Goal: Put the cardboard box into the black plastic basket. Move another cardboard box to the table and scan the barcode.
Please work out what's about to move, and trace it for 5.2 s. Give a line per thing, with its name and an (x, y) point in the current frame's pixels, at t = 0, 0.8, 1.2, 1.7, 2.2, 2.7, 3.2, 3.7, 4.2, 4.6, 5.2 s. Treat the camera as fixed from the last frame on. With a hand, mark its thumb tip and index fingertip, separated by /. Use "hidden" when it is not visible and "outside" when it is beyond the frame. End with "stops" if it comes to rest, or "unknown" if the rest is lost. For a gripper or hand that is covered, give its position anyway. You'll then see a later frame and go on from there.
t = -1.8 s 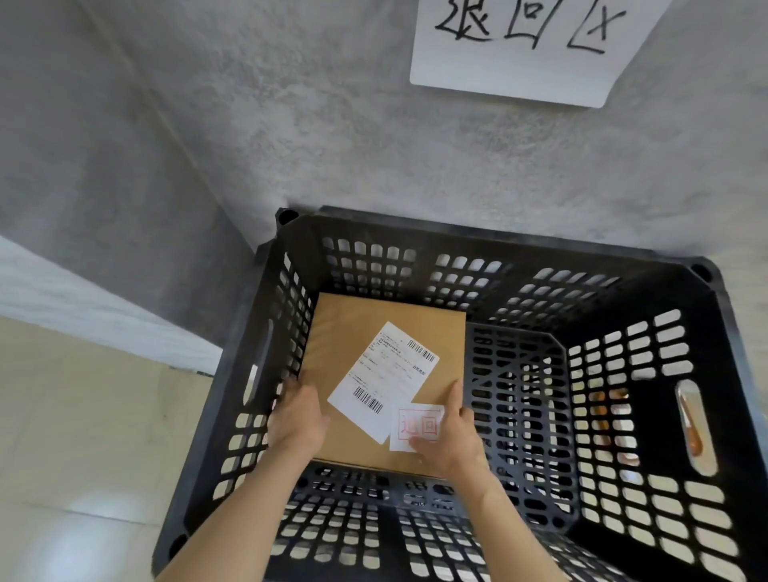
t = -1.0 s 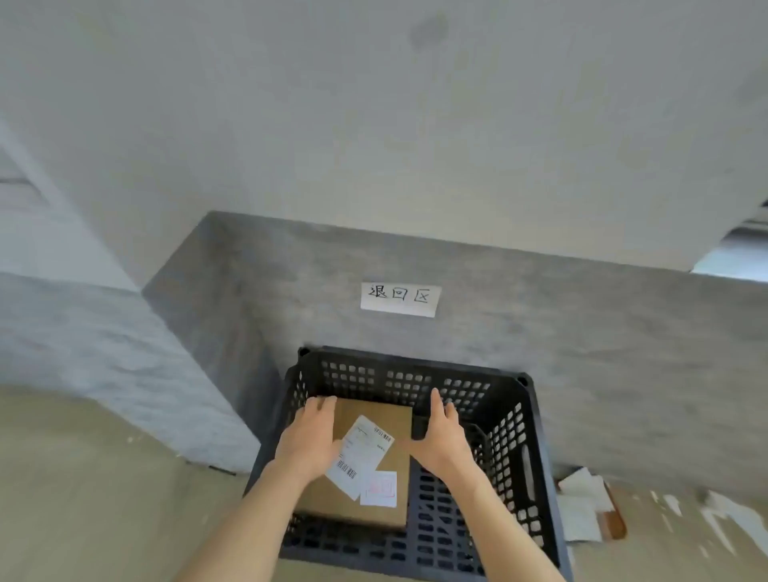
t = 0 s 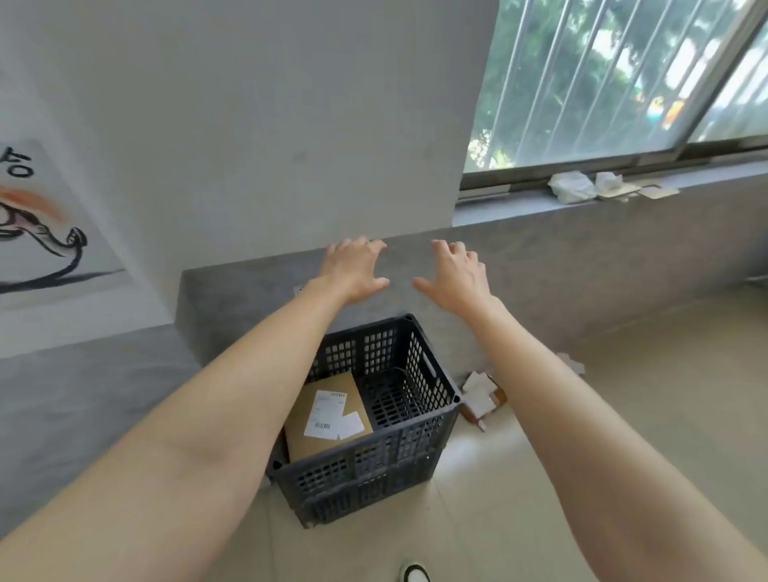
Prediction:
left hand: (390, 277)/(382, 240) outside unknown
right hand: (413, 277)/(437, 242) outside unknown

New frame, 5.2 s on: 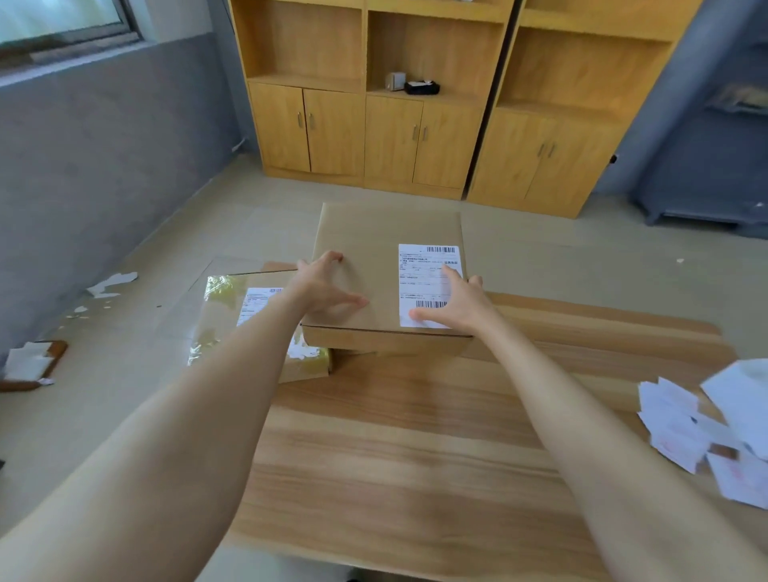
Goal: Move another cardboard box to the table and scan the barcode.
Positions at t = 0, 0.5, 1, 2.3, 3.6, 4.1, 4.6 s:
flat cardboard box with corner shipping label: (388, 271) (496, 337) (519, 381) (514, 409) stops
black handheld barcode scanner: (632, 511) (632, 511) (632, 511) (632, 511) (655, 440) (632, 457) (630, 494)
left hand: (370, 301)/(342, 255) (478, 375)/(448, 322) (500, 431)/(467, 349) (496, 446)/(453, 375) (495, 441)/(453, 380) (499, 449)/(457, 394) (501, 454)/(456, 395)
right hand: (410, 314)/(444, 264) (520, 394)/(551, 340) (549, 451)/(572, 378) (602, 442)/(614, 427) (647, 444)/(626, 441) (617, 467)/(624, 475) (622, 517)/(614, 500)

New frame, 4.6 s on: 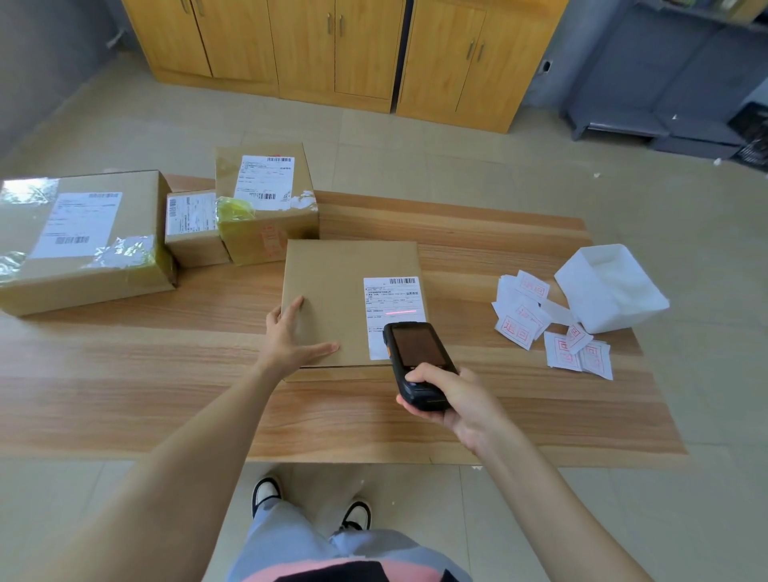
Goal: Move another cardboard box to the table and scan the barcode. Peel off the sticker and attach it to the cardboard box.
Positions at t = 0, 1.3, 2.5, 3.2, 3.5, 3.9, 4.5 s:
black handheld barcode scanner: (420, 362) (461, 358) (456, 384) (459, 388) (467, 373) stops
left hand: (338, 346)/(302, 296) (336, 347)/(298, 299) (336, 346)/(299, 298) (345, 314)/(307, 280) (405, 273)/(374, 241) (496, 269)/(467, 245) (551, 298)/(520, 279)
right hand: (401, 381)/(415, 371) (438, 375)/(474, 340) (436, 410)/(472, 378) (462, 387)/(495, 377) (503, 354)/(528, 341) (562, 322)/(582, 313) (575, 333)/(573, 317)

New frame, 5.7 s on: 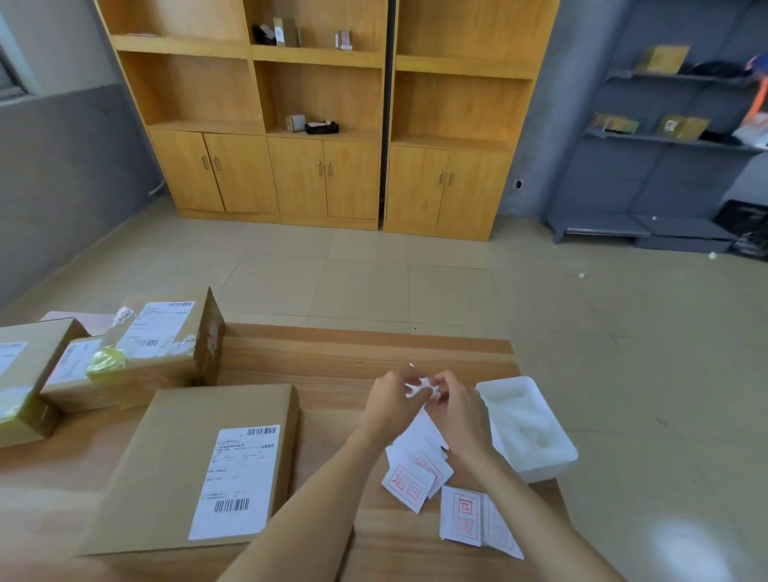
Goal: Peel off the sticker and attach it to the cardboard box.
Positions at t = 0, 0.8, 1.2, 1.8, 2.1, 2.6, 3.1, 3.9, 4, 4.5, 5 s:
white sticker with red characters: (421, 388) (400, 378) (398, 384) (392, 429) (393, 430) (394, 429) (387, 425) (386, 427) (387, 427) (384, 410) (383, 403)
white sticker backing paper: hidden hidden hidden hidden hidden hidden (412, 432) (408, 432) (409, 432) (407, 416) (407, 405)
left hand: (430, 384)/(425, 374) (404, 392)/(402, 389) (401, 396)/(403, 399) (393, 405)/(394, 414) (393, 406)/(396, 416) (391, 409)/(397, 420) (383, 404)/(387, 418) (389, 402)/(394, 412) (389, 400)/(392, 412) (387, 385)/(390, 396) (381, 378)/(384, 388)
right hand: (433, 396)/(431, 388) (412, 392)/(404, 388) (406, 395)/(401, 386) (405, 409)/(400, 395) (402, 408)/(399, 398) (400, 410)/(402, 401) (411, 408)/(411, 405) (396, 403)/(401, 400) (395, 401)/(400, 398) (392, 386)/(398, 384) (401, 380)/(405, 377)

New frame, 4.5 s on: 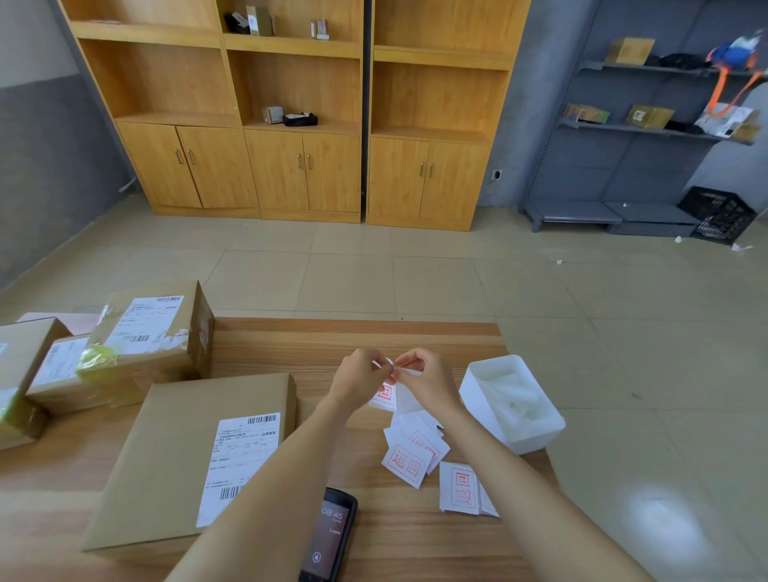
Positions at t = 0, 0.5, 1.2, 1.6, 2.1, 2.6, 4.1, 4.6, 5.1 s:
white sticker with red characters: (385, 390) (383, 383) (385, 345) (383, 346) (365, 359) (364, 367) (353, 353) (296, 397) (242, 426)
white sticker backing paper: (407, 395) (406, 384) (419, 357) (426, 360) (467, 377) (554, 375) hidden hidden hidden
left hand: (386, 367)/(390, 377) (380, 360)/(383, 369) (362, 340)/(365, 350) (358, 340)/(361, 349) (355, 344)/(360, 354) (354, 351)/(359, 359) (330, 338)/(322, 347) (279, 398)/(270, 399) (221, 418)/(217, 429)
right hand: (391, 367)/(396, 365) (399, 361)/(403, 358) (428, 344)/(429, 341) (440, 348)/(441, 346) (474, 360)/(472, 357) (521, 383)/(512, 381) (369, 346)/(367, 342) (308, 389)/(312, 368) (253, 420)/(273, 394)

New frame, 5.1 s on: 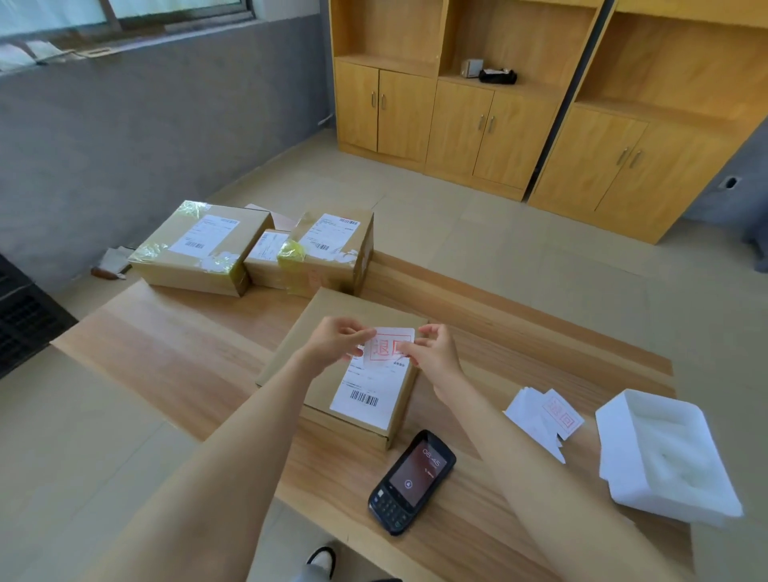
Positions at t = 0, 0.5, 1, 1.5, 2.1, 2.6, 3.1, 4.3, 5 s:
flat cardboard box with corner shipping label: (342, 360) (342, 360) (342, 360) (342, 360) (342, 360) (342, 360) (342, 360) (345, 356) (263, 344)
white sticker with red characters: (388, 347) (332, 369) (318, 380) (320, 384) (321, 385) (318, 384) hidden (325, 385) (259, 389)
left hand: (375, 333)/(369, 341) (324, 334)/(319, 356) (307, 355)/(302, 365) (305, 355)/(304, 363) (317, 378)/(329, 367) (296, 384)/(312, 353) (308, 394)/(326, 363) (289, 383)/(288, 346) (209, 405)/(183, 366)
right hand: (397, 346)/(418, 332) (344, 380)/(346, 366) (330, 397)/(340, 373) (336, 394)/(340, 370) (324, 383)/(328, 364) (337, 399)/(349, 371) (306, 388)/(325, 360) (365, 389)/(417, 384) (312, 374)/(335, 342)

